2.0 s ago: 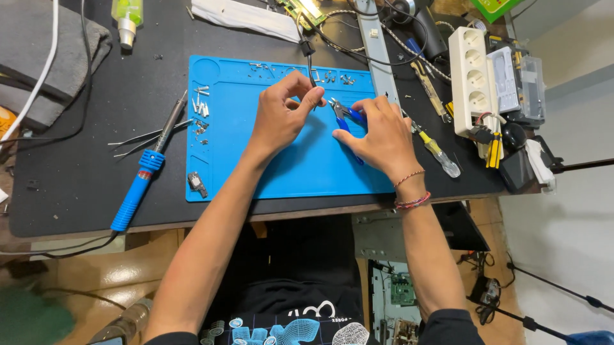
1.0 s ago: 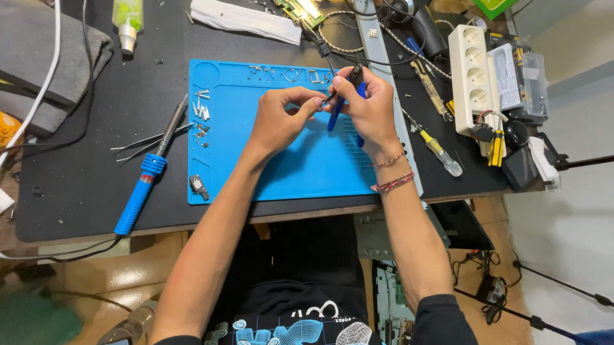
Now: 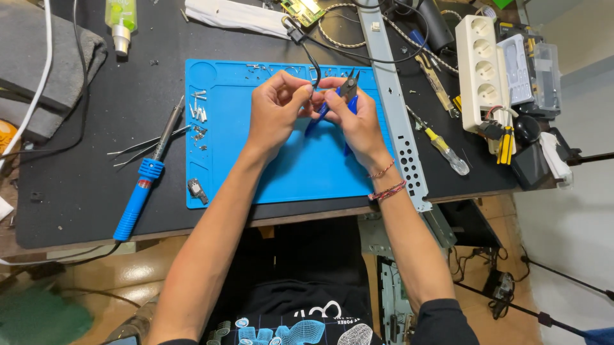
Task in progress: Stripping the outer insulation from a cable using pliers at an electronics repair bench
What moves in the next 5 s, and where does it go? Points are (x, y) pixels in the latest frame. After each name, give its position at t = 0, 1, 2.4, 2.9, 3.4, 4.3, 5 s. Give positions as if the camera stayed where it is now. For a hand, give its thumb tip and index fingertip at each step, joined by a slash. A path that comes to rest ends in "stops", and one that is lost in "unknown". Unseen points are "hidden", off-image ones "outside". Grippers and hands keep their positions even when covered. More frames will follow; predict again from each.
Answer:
blue-handled cutting pliers: (343, 97) (318, 113) (325, 111) (332, 96) (313, 76) (346, 97) (325, 85)
black cable with ferrite block: (313, 58) (305, 61) (276, 77) (261, 90) (269, 80) (287, 64) (278, 35)
left hand: (310, 88)/(312, 86) (306, 86)/(298, 97) (303, 80)/(310, 80) (309, 89)/(310, 102) (299, 98)/(306, 88) (305, 70)/(304, 65) (294, 30)/(301, 39)
right hand: (327, 90)/(322, 84) (310, 108)/(326, 112) (309, 114)/(321, 115) (299, 98)/(307, 88) (296, 71)/(297, 80) (325, 93)/(322, 87) (311, 79)/(314, 104)

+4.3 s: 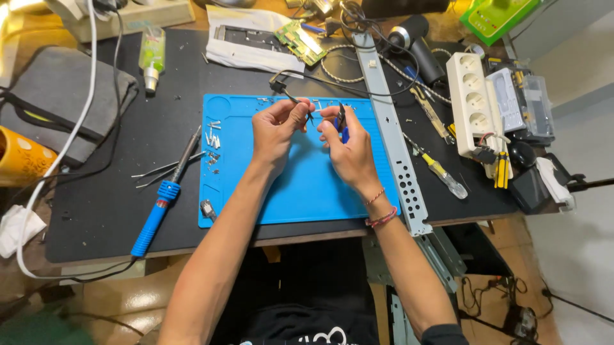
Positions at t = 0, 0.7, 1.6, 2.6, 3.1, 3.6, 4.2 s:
blue-handled cutting pliers: (342, 126) (324, 117) (313, 114) (307, 110) (310, 113) (316, 110) (316, 115)
black cable with ferrite block: (292, 98) (284, 75) (283, 80) (275, 86) (278, 89) (283, 90) (283, 92)
left hand: (307, 103)/(306, 99) (297, 70)/(304, 77) (302, 79)/(304, 84) (292, 80)/(294, 86) (298, 83)/(298, 93) (303, 86)/(302, 95) (302, 87)/(306, 99)
right hand: (324, 122)/(321, 117) (311, 111)/(315, 132) (305, 114)/(306, 141) (299, 108)/(313, 117) (300, 113)/(302, 135) (315, 113)/(330, 123) (309, 110)/(317, 133)

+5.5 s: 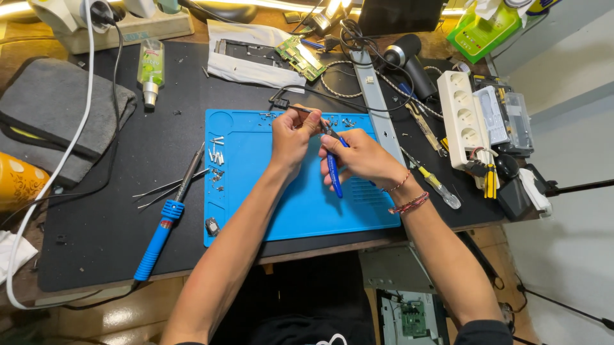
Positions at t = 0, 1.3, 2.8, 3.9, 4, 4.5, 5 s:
blue-handled cutting pliers: (333, 146) (333, 142) (320, 128) (311, 119) (311, 117) (314, 119) (314, 121)
black cable with ferrite block: (297, 107) (299, 106) (290, 102) (280, 94) stops
left hand: (321, 109)/(321, 113) (322, 109)/(321, 112) (310, 103)/(310, 109) (295, 92)/(297, 96) (293, 91)/(296, 96) (296, 92)/(300, 95) (299, 93)/(302, 95)
right hand: (322, 136)/(322, 159) (321, 137)/(322, 156) (316, 135)/(326, 140) (309, 122)/(318, 131) stops

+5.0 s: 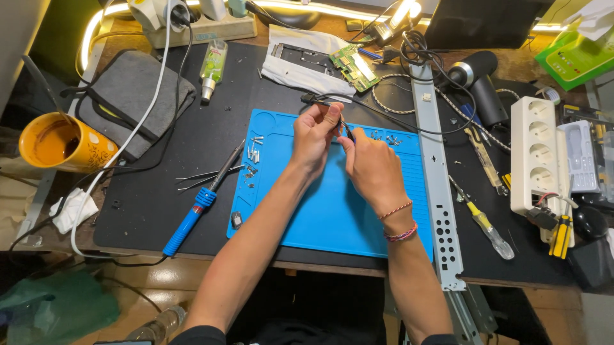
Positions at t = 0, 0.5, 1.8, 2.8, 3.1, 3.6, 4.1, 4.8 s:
blue-handled cutting pliers: (349, 135) (355, 146) (352, 135) (353, 138) (351, 138) (356, 148) (359, 147) (365, 140)
right hand: (343, 135)/(353, 145) (343, 138)/(342, 162) (345, 133)/(351, 146) (344, 138)/(351, 151) (344, 134)/(350, 150) (338, 134)/(341, 165) (343, 131)/(345, 160) (349, 125)/(349, 152)

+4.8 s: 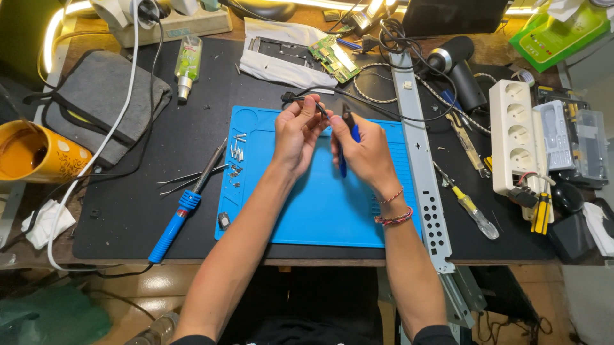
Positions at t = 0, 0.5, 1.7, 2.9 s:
blue-handled cutting pliers: (348, 131) (375, 121) (374, 132) (374, 132)
black cable with ferrite block: (303, 100) (306, 100) (319, 103) (324, 99)
left hand: (309, 98)/(318, 99) (314, 98)/(323, 102) (346, 116)/(343, 118) (346, 121)/(342, 121)
right hand: (331, 117)/(333, 145) (368, 120)/(375, 106) (349, 118)/(346, 118) (351, 116)/(351, 117)

